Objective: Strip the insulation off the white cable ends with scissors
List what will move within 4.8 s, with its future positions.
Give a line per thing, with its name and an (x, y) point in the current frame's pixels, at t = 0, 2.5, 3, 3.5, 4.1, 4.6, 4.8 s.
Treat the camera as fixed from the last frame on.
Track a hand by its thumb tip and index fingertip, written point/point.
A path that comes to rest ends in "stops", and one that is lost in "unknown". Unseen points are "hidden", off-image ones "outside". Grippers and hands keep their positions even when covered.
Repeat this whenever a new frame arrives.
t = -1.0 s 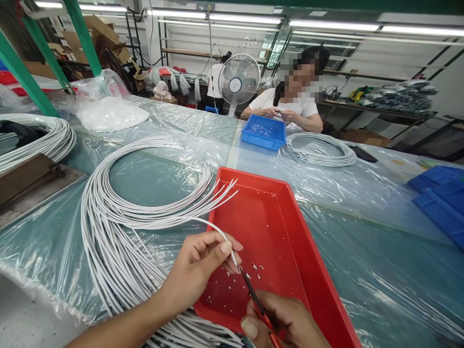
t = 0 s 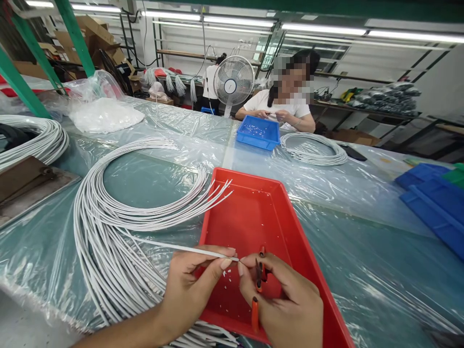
orange-handled scissors: (257, 290) hidden hidden (268, 302) (257, 288) (246, 279) (242, 276)
single white cable: (183, 248) (201, 220) (200, 220) (186, 228) (181, 241) (177, 246) (176, 244)
left hand: (227, 258)/(237, 258) (224, 238)/(235, 254) (226, 239)/(234, 254) (228, 244)/(234, 252) (228, 254)/(237, 256) (227, 258)/(238, 258) (224, 256)/(236, 257)

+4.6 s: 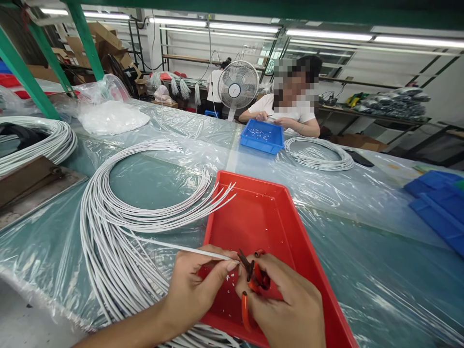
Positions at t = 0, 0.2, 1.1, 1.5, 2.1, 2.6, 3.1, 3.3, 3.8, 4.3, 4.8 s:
orange-handled scissors: (252, 283) (247, 280) (254, 283) (246, 281) (274, 299) (291, 300) (289, 290) (287, 297) (284, 285) (280, 292) (271, 289)
single white cable: (183, 247) (182, 246) (185, 246) (184, 244) (194, 235) (191, 250) (180, 257) (180, 257) (179, 260) (174, 262) (172, 265)
left hand: (233, 261)/(244, 261) (229, 259)/(242, 260) (232, 257)/(243, 257) (230, 255)/(240, 257) (243, 252)/(243, 271) (242, 279)/(256, 274) (248, 276)/(259, 279) (246, 280)/(261, 280) (241, 279)/(253, 279) (237, 270)/(244, 271) (237, 270)/(242, 272)
right hand: (252, 276)/(245, 274) (252, 276)/(243, 273) (254, 275)/(246, 270) (250, 275)/(240, 273) (271, 292)/(252, 281) (274, 284)/(266, 285) (256, 276)/(254, 279) (261, 278)/(257, 281) (256, 271)/(258, 277) (251, 275)/(252, 272) (250, 271)/(251, 276)

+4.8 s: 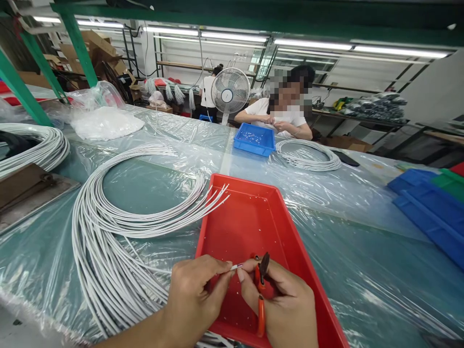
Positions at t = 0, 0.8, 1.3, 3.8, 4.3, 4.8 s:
orange-handled scissors: (261, 288) (253, 309) (268, 286) hidden hidden hidden
single white cable: (165, 270) (162, 273) (165, 270) (196, 225) (195, 225) (190, 229)
left hand: (229, 272)/(234, 273) (226, 263)/(230, 269) (229, 270)/(232, 271) (226, 251)/(232, 267) (225, 249)/(232, 266) (228, 256)/(237, 270)
right hand: (242, 272)/(242, 276) (236, 297)/(237, 307) (241, 268)/(240, 270) unknown

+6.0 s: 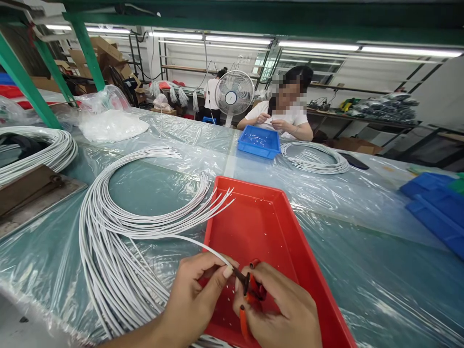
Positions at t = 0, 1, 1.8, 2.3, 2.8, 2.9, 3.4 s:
orange-handled scissors: (248, 292) (251, 289) (272, 299) (269, 282) (285, 291) (290, 294) (304, 275)
single white cable: (186, 239) (187, 241) (196, 232) (195, 235) (186, 248) (185, 257) (168, 265)
left hand: (232, 266)/(246, 274) (236, 268)/(246, 282) (236, 258)/(241, 279) (238, 264)/(242, 282) (240, 266)/(242, 291) (243, 273)/(244, 300) (237, 278)/(251, 274)
right hand: (249, 292)/(238, 288) (256, 289)/(247, 292) (257, 279)/(253, 285) (243, 272)/(247, 287) unknown

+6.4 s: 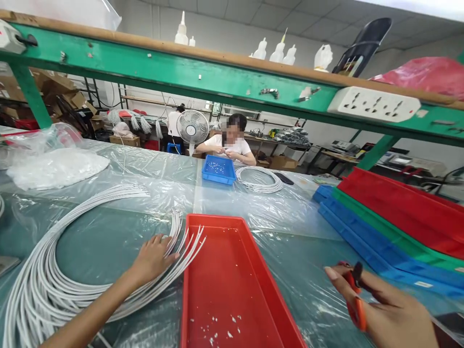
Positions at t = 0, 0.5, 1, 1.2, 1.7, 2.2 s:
orange-handled scissors: (355, 293) (309, 290) (288, 289) (280, 287) (286, 290) (285, 290)
bundle of white cables: (51, 290) (51, 290) (51, 290) (52, 297) (53, 300) hidden
right hand: (326, 281)/(330, 276) (292, 277)/(300, 283) (279, 280)/(280, 286) (273, 284)/(274, 287) (278, 287)/(276, 286) (277, 287)/(276, 286)

